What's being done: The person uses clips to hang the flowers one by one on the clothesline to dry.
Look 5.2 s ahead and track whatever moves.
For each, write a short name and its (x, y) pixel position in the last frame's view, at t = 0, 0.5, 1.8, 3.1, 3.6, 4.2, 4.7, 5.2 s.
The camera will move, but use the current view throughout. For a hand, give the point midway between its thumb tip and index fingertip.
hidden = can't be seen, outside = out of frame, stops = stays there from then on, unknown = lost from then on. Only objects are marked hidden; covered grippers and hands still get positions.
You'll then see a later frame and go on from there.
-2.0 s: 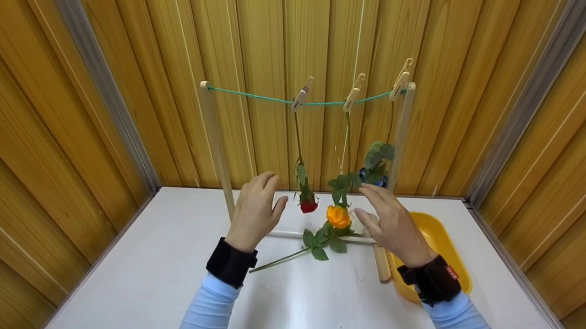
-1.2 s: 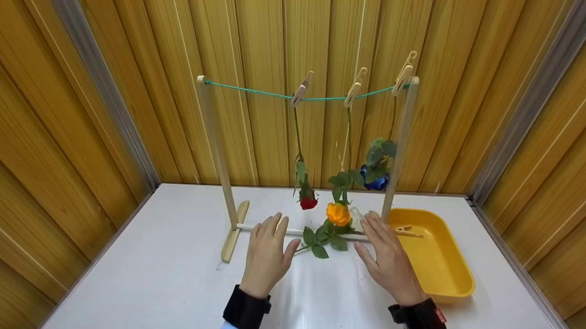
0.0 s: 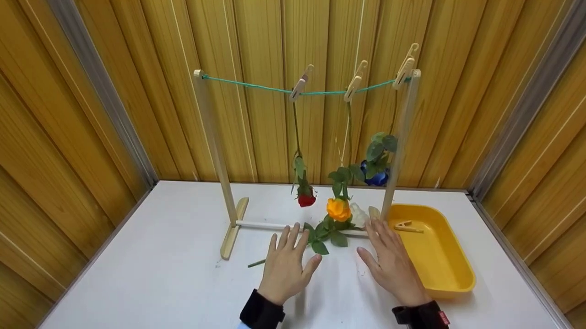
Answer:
beige clothespin: (407, 227) (407, 227) (407, 227) hidden (404, 237) (392, 226) (362, 240) (343, 248)
left hand: (319, 245) (338, 251) (382, 261) (400, 265) (392, 264) (372, 255) (347, 245) (343, 247)
right hand: (367, 237) (393, 223) (410, 219) unknown

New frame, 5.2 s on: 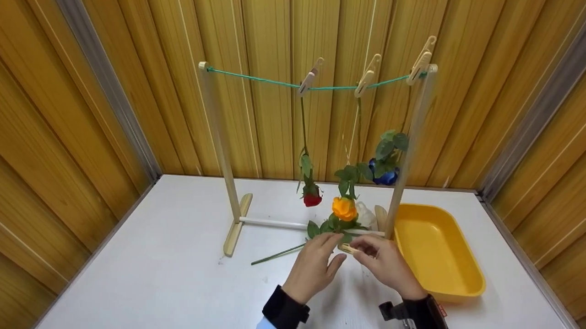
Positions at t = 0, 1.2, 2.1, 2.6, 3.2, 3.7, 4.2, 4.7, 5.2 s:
white rose with leafy stem: (324, 231) (324, 231) (324, 231) (324, 231) (324, 231) (327, 240) (331, 254) (333, 269) (327, 260)
beige clothespin: (351, 249) (348, 245) (355, 240) (361, 238) stops
left hand: (349, 247) (344, 249) (331, 252) (299, 253) (295, 258) (290, 258) (291, 257) (290, 257) (288, 239)
right hand: (356, 252) (355, 245) (360, 245) (366, 243) stops

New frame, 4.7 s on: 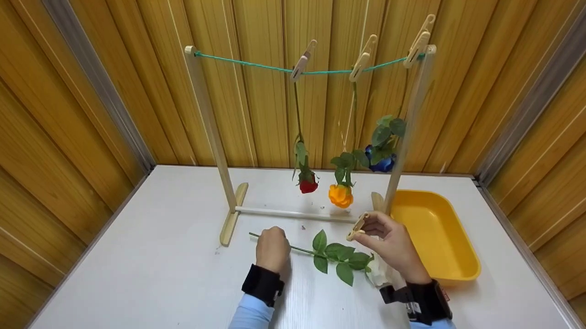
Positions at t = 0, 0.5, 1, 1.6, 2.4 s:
white rose with leafy stem: (330, 257) (323, 248) (320, 239) (315, 235) (297, 221)
beige clothespin: (357, 228) (356, 228) (356, 228) (354, 227) (353, 183)
left hand: (287, 245) (284, 228) (279, 216) (278, 208) (273, 186)
right hand: (361, 233) (361, 233) (360, 233) (359, 230) (357, 192)

